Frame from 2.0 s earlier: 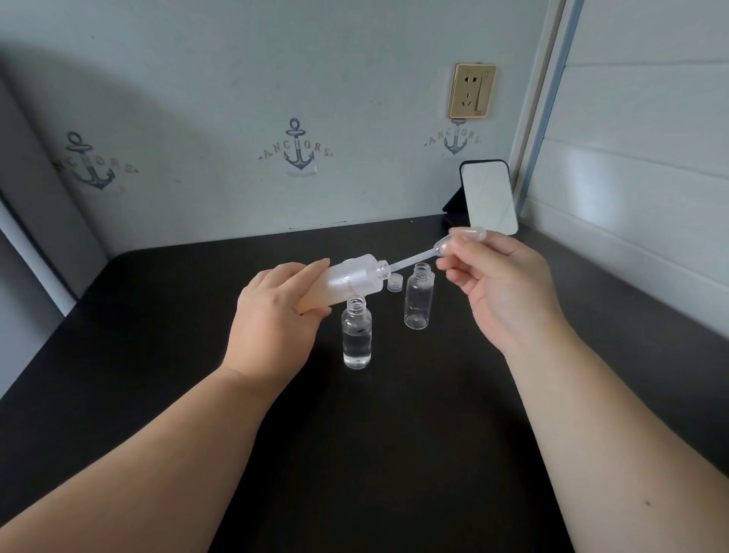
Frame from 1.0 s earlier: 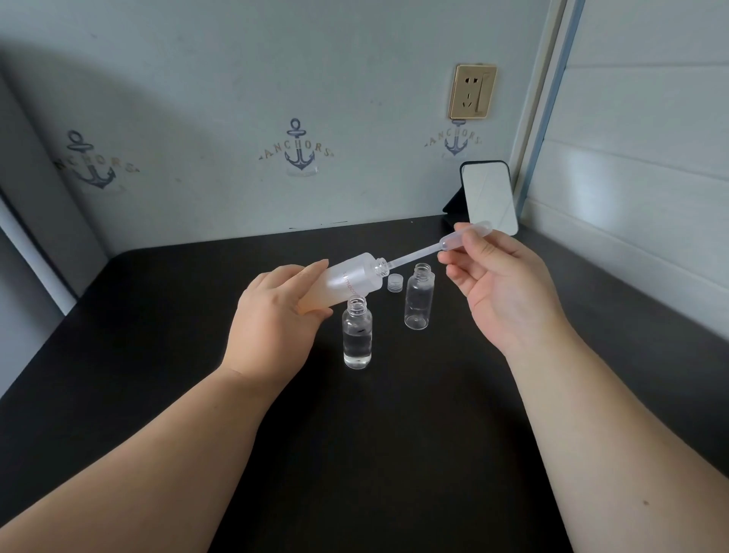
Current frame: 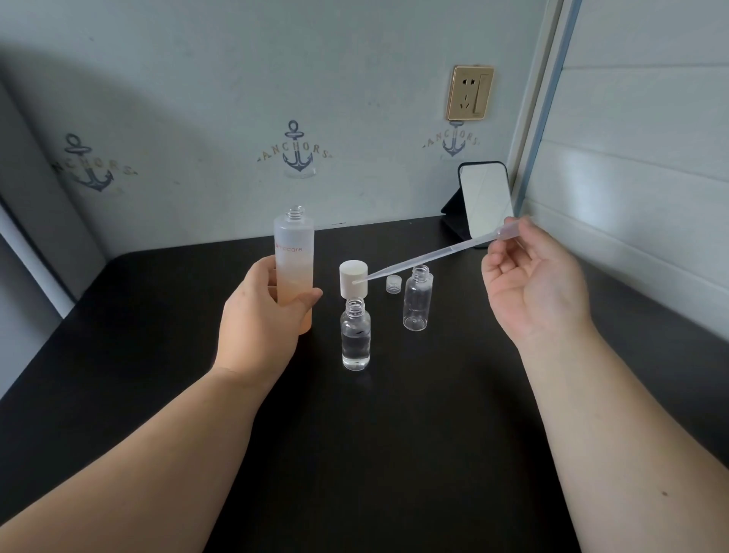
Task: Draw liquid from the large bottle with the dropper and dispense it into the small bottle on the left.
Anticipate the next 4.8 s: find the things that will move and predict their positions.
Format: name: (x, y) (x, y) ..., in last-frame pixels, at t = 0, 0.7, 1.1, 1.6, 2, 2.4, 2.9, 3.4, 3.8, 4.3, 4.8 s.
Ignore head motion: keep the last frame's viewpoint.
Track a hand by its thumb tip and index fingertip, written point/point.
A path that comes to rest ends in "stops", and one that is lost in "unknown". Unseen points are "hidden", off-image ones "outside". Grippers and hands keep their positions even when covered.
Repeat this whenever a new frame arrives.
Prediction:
plastic dropper: (444, 252) (445, 259) (445, 259) (445, 258) (445, 259) (445, 260) (445, 254) (438, 250) (430, 252) (434, 226) (439, 227)
left hand: (312, 285)/(282, 255) (277, 284)/(259, 252) (370, 340)/(355, 301) (367, 352)/(363, 319) (367, 352)/(365, 327) (368, 351)/(364, 325) (370, 355)/(364, 319) (284, 274)/(274, 261) (319, 286)/(285, 252) (318, 295)/(305, 262) (319, 300)/(312, 261)
right hand: (510, 222)/(504, 227) (506, 222)/(501, 226) (507, 221)/(501, 223) (502, 221)/(501, 219) (500, 222)/(500, 222) (499, 223)/(499, 222) (505, 223)/(502, 221) (502, 224)/(489, 222) (492, 225)/(479, 223) (506, 220)/(494, 219) (511, 221)/(502, 217)

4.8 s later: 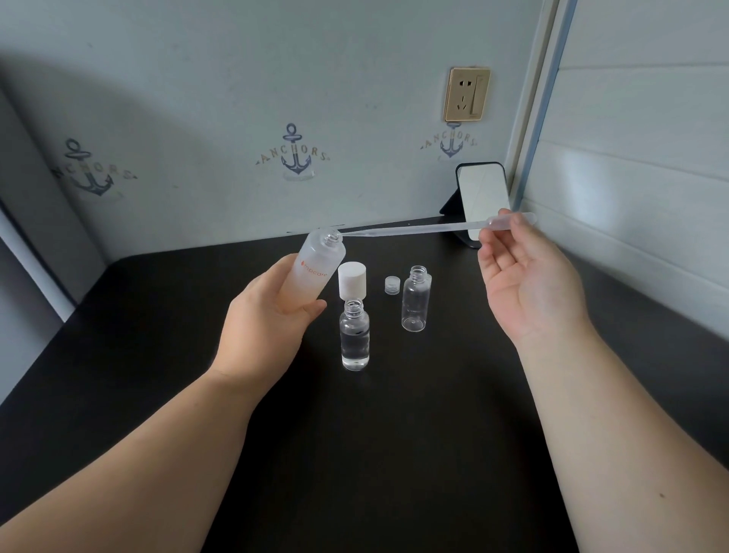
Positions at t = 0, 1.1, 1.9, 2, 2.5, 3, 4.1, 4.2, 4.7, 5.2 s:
large frosted orange-tinted bottle: (308, 275) (331, 292) (322, 287) (319, 287) (300, 273) (293, 274) stops
plastic dropper: (436, 228) (393, 271) (411, 249) (418, 245) (439, 231) (442, 258) (443, 257) (443, 257) (445, 259) (446, 262)
left hand: (318, 302)/(310, 263) (325, 314)/(324, 263) (319, 310)/(312, 259) (317, 310)/(308, 258) (312, 292)/(294, 262) (319, 289)/(282, 260) (367, 354)/(362, 321) (366, 353)/(364, 324) stops
right hand: (508, 222)/(498, 218) (413, 260)/(410, 256) (471, 231)/(460, 231) (481, 228)/(473, 226) (514, 221)/(506, 224) (505, 221)/(498, 225) (502, 219)/(491, 222) (500, 220)/(492, 219) (498, 224)/(495, 219) (498, 228)/(498, 219)

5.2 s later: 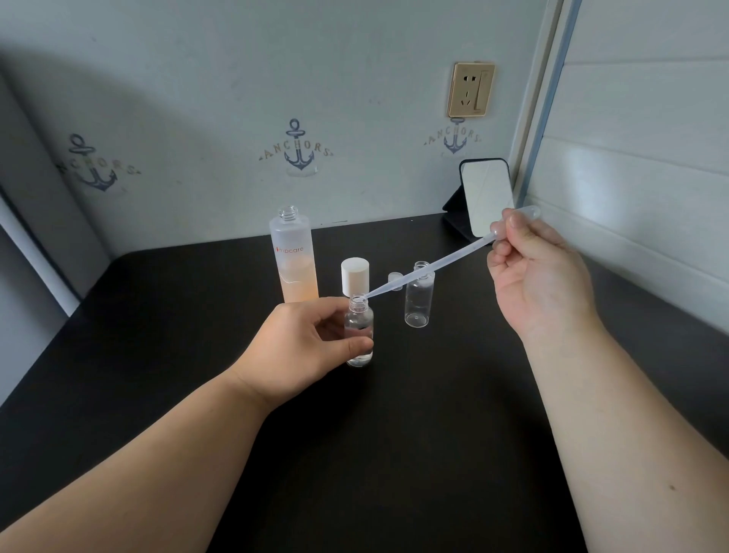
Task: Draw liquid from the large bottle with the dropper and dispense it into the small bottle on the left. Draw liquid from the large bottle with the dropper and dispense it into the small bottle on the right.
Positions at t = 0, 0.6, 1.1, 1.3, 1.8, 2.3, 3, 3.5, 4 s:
plastic dropper: (450, 258) (449, 250) (451, 232) (449, 231) (446, 231) (450, 230) (447, 232) (429, 245) (429, 258)
small clear bottle, mostly full: (359, 331) (357, 327) (363, 305) (370, 299) (375, 286) (369, 286) stops
small clear bottle, nearly empty: (418, 296) (418, 296) (418, 296) (418, 296) (418, 296) (418, 296) (415, 294) (366, 324) (363, 335)
left hand: (369, 344)/(372, 317) (367, 341)/(365, 315) (370, 315)/(352, 283) (373, 306)/(350, 277) (368, 291)/(352, 281) (408, 303)/(383, 287) (423, 303)/(408, 287) (378, 335)/(355, 315) (377, 351)/(353, 326)
right hand: (502, 223)/(503, 214) (511, 221)/(504, 215) (511, 226)/(515, 232) (508, 229)/(513, 234) (504, 234)/(511, 241) (505, 235)/(514, 240) (503, 237)/(510, 240) (484, 243)/(482, 240) (480, 246)/(474, 243)

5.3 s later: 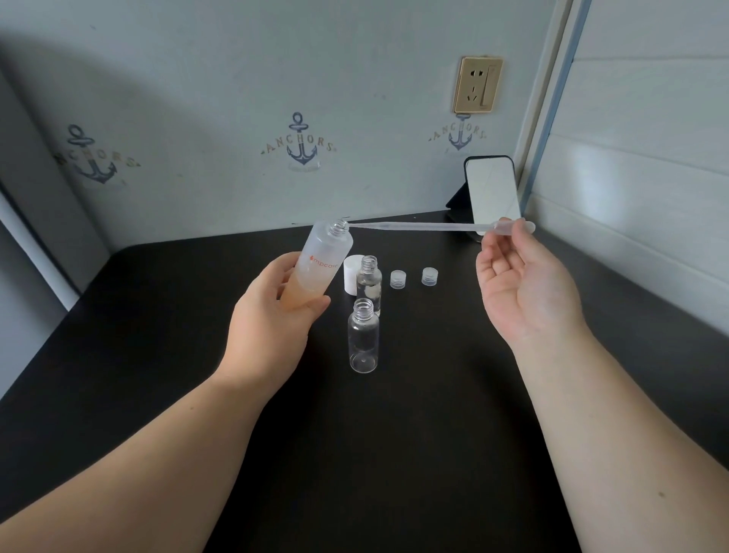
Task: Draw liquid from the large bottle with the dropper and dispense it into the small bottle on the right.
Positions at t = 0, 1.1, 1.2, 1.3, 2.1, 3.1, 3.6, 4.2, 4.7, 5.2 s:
large frosted orange-tinted bottle: (313, 271) (333, 289) (334, 288) (334, 288) (322, 284) (299, 271) stops
plastic dropper: (442, 227) (402, 265) (399, 270) (398, 269) (420, 247) (454, 256) stops
left hand: (323, 296)/(312, 258) (322, 312)/(321, 261) (322, 312)/(323, 262) (322, 313)/(323, 262) (312, 308)/(307, 258) (318, 288)/(285, 257) (287, 290)/(284, 272) (366, 345)/(365, 309) (364, 342)/(362, 303) (366, 342)/(366, 308)
right hand: (508, 222)/(500, 228) (429, 254)/(426, 249) (419, 259)/(416, 253) (416, 263)/(412, 255) (481, 233)/(474, 226) (512, 223)/(506, 228) (510, 224)/(504, 226) (512, 221)/(506, 224) (506, 223)/(503, 221) (504, 225)/(504, 221)

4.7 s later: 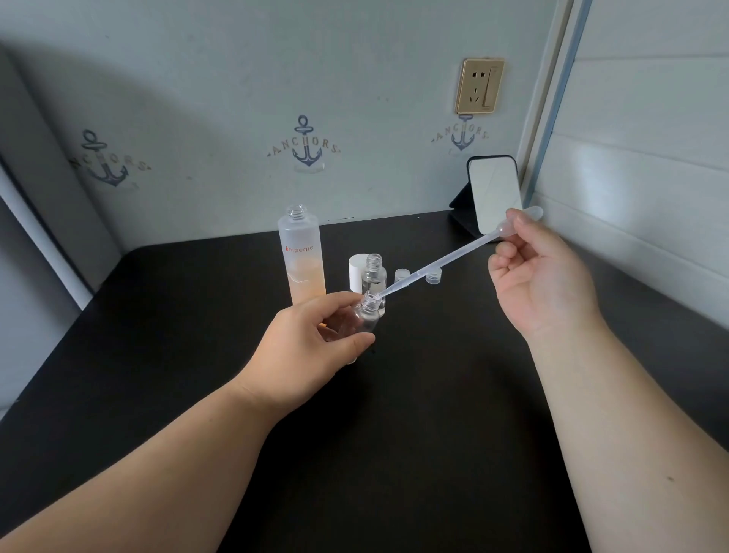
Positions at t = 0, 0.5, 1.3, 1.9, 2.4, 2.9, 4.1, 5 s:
large frosted orange-tinted bottle: (303, 268) (303, 268) (303, 268) (304, 268) (318, 270) (321, 275) (335, 288) (321, 280)
plastic dropper: (458, 253) (457, 255) (455, 245) (450, 246) (445, 218) (452, 224) (402, 264) (444, 234)
left hand: (369, 337)/(367, 299) (371, 337)/(371, 304) (348, 313)/(349, 293) (322, 282)/(289, 249) (330, 294)/(313, 255) (326, 297)/(319, 253) (330, 310)/(326, 261) (320, 302)/(309, 254)
right hand: (508, 221)/(504, 218) (506, 222)/(505, 218) (513, 224)/(504, 219) (510, 219)/(496, 220) (515, 216)/(508, 212) (518, 214)/(518, 211) (435, 253)/(427, 247) (506, 222)/(498, 218)

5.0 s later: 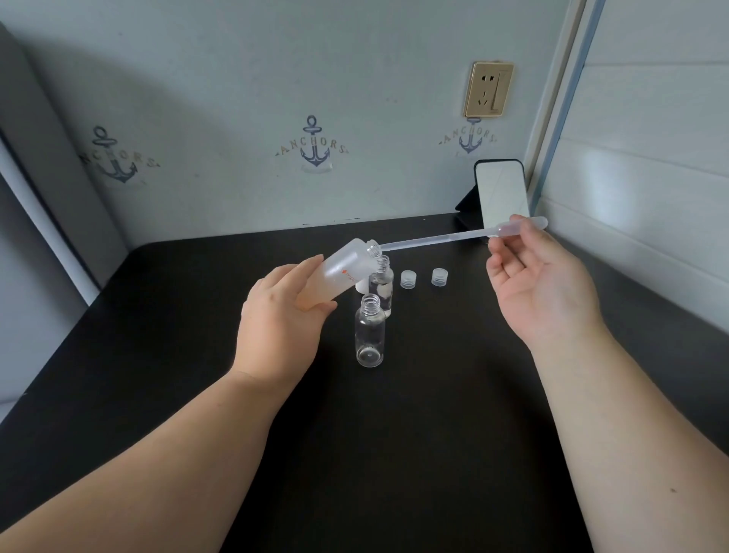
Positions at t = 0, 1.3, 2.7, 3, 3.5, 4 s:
large frosted orange-tinted bottle: (328, 280) (307, 268) stops
plastic dropper: (452, 237) (464, 257) (465, 259) (465, 259) (467, 255) (464, 251)
left hand: (327, 302)/(317, 254) (298, 286)/(280, 253) (382, 339)/(381, 311) (381, 338)/(376, 311) (381, 339)/(376, 315) (384, 340)/(375, 305)

